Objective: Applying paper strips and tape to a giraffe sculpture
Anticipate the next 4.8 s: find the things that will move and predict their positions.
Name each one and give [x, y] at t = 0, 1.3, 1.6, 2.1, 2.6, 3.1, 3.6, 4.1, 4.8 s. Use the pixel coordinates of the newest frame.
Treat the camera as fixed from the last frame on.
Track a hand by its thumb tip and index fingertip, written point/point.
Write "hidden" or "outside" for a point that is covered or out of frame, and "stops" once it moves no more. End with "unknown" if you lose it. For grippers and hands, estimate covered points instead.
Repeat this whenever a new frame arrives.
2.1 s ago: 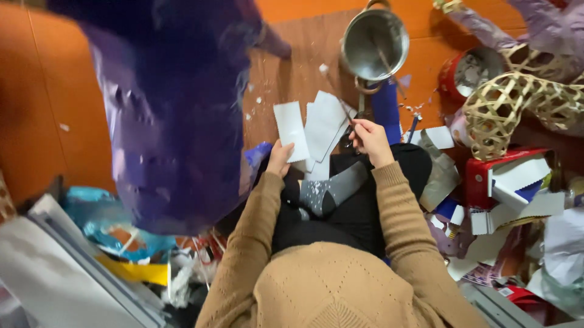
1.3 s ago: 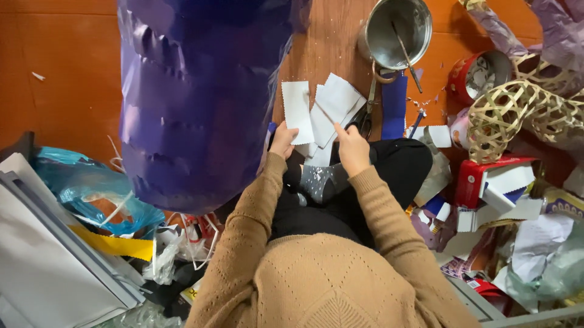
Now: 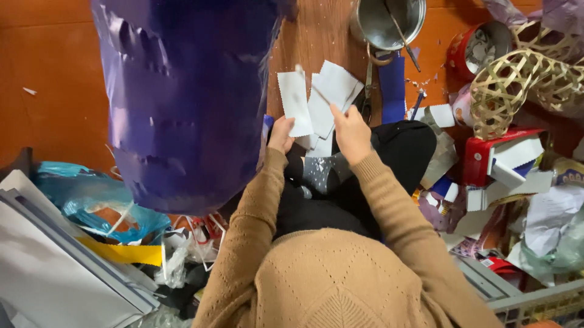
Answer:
wooden glue stick: [317, 91] [322, 120] [337, 70] [371, 29] stops
purple paper strip with white back: [295, 103] [295, 97] [297, 102] [324, 104] [310, 159] outside hidden hidden hidden
left hand: [295, 118]/[292, 111] [293, 109]/[291, 110] [296, 113]/[292, 115] [313, 109]/[318, 104] [292, 181]/[290, 176] unknown
right hand: [339, 119]/[331, 107] [343, 146]/[336, 131] [352, 103]/[352, 92] [339, 123]/[340, 124] [320, 162]/[317, 157] [115, 90]/[99, 72] unknown

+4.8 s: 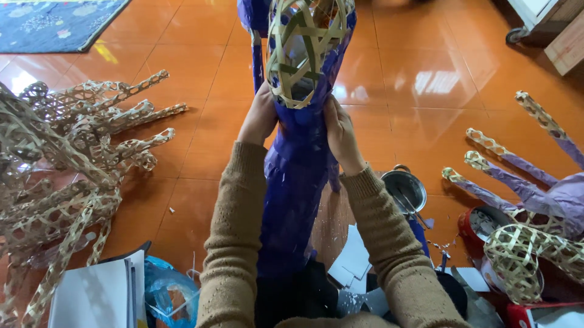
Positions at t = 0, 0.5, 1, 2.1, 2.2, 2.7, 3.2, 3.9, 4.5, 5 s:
wooden glue stick: [405, 208] [405, 208] [405, 208] [405, 208] [405, 208] [405, 208] [405, 208] [391, 215] [339, 239] [343, 284]
purple paper strip with white back: hidden hidden hidden hidden [352, 260] [358, 255] [338, 264] [334, 263] [334, 259] [334, 258]
left hand: [283, 75]/[281, 56] [252, 75]/[277, 69] [256, 87]/[292, 92] [351, 280]/[352, 268] [343, 286]/[345, 279] [336, 271]/[337, 274] [338, 284]/[334, 271] [334, 272]/[329, 270] [330, 269]/[329, 269] [329, 266]/[327, 269]
right hand: [327, 95]/[309, 90] [340, 99]/[346, 98] [328, 93]/[337, 88] [365, 260]/[362, 256] [366, 275]/[366, 270] [357, 274]/[356, 273] [390, 230]/[390, 230] [401, 244]/[397, 234] [362, 265]/[352, 254] [370, 312]/[357, 300]

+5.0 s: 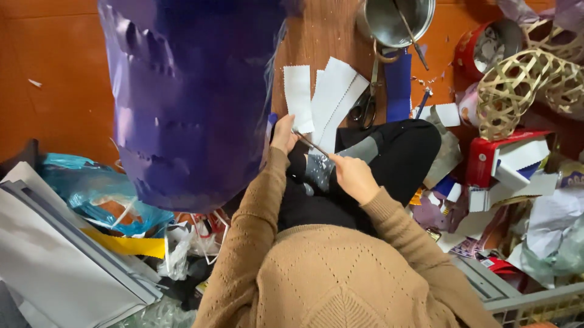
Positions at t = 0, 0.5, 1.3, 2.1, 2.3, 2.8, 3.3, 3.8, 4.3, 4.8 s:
wooden glue stick: [313, 146] [322, 117] [320, 92] [393, 53] [365, 10] stops
purple paper strip with white back: [298, 98] [296, 100] [295, 102] [315, 75] [334, 99] [326, 138] outside hidden hidden hidden
left hand: [292, 111]/[291, 111] [292, 113]/[291, 113] [291, 115]/[289, 114] [305, 82]/[315, 74] [315, 92]/[325, 85] [302, 161]/[305, 164] unknown
right hand: [341, 165]/[327, 154] [342, 141]/[334, 128] [341, 118]/[334, 104] [413, 96]/[410, 79] [376, 89]/[372, 70] [319, 141]/[313, 129] unknown

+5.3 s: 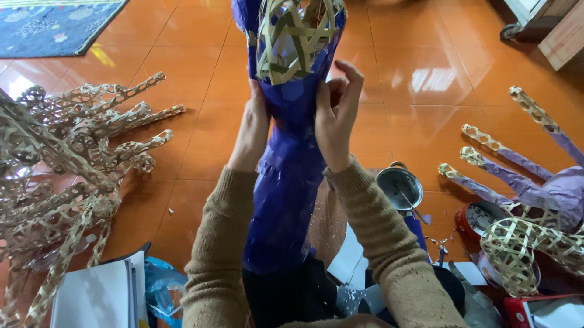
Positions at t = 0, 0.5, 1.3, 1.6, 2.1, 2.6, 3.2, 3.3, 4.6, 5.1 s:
wooden glue stick: [385, 197] [385, 197] [385, 197] [385, 197] [401, 209] [386, 211] [338, 223] [344, 230] [332, 219] [373, 201]
purple paper strip with white back: hidden hidden [353, 241] [338, 246] [333, 248] [331, 246] [330, 247] [331, 246] [325, 242] [327, 244]
left hand: [253, 85]/[285, 77] [230, 130]/[251, 119] [340, 245]/[342, 260] [337, 259]/[335, 253] [334, 268]/[329, 257] [332, 265]/[325, 256] [330, 271]/[327, 261] [330, 271]/[328, 262] [323, 256]/[322, 251] [324, 258]/[324, 252]
right hand: [320, 84]/[333, 63] [369, 147]/[370, 134] [343, 261]/[346, 261] [379, 220]/[382, 212] [405, 230]/[404, 224] [395, 230]/[388, 230] [355, 240]/[348, 234] [361, 249]/[354, 241] [348, 240]/[337, 229] [379, 225]/[377, 216]

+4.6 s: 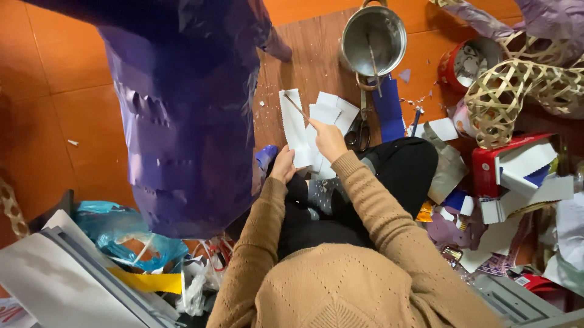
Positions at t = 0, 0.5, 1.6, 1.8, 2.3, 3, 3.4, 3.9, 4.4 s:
wooden glue stick: [298, 109] [353, 74] [371, 84] stops
purple paper strip with white back: [296, 128] [298, 130] [246, 183] [75, 209] hidden hidden outside outside outside
left hand: [295, 148]/[294, 139] [297, 149]/[296, 141] [177, 236]/[169, 251] outside unknown
right hand: [322, 131]/[307, 119] [359, 107]/[358, 94] [284, 187]/[283, 177] [255, 140]/[266, 130] unknown

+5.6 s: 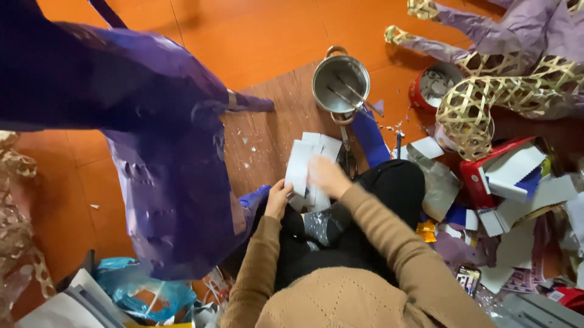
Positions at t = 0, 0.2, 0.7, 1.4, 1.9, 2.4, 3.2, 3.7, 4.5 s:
wooden glue stick: [345, 99] [343, 97] [330, 115] [299, 158] [287, 159] [295, 168] [305, 190] [333, 129] [322, 181]
purple paper strip with white back: [297, 166] [297, 167] [291, 167] [288, 166] [295, 162] [293, 163] [287, 152] [292, 163] [256, 223]
left hand: [294, 183]/[292, 178] [298, 186]/[291, 183] [293, 183]/[286, 183] [291, 179]/[288, 180] [296, 182]/[297, 178] [294, 181]/[294, 177] [278, 156]/[288, 151] [276, 161]/[288, 153] [235, 209]/[229, 208]
right hand: [306, 174]/[308, 166] [345, 112]/[343, 112] [344, 141]/[346, 135] [326, 169]/[317, 159] [322, 176]/[308, 165] [323, 183]/[316, 177] [339, 213]/[327, 204] [353, 156]/[348, 144] [251, 217]/[220, 171]

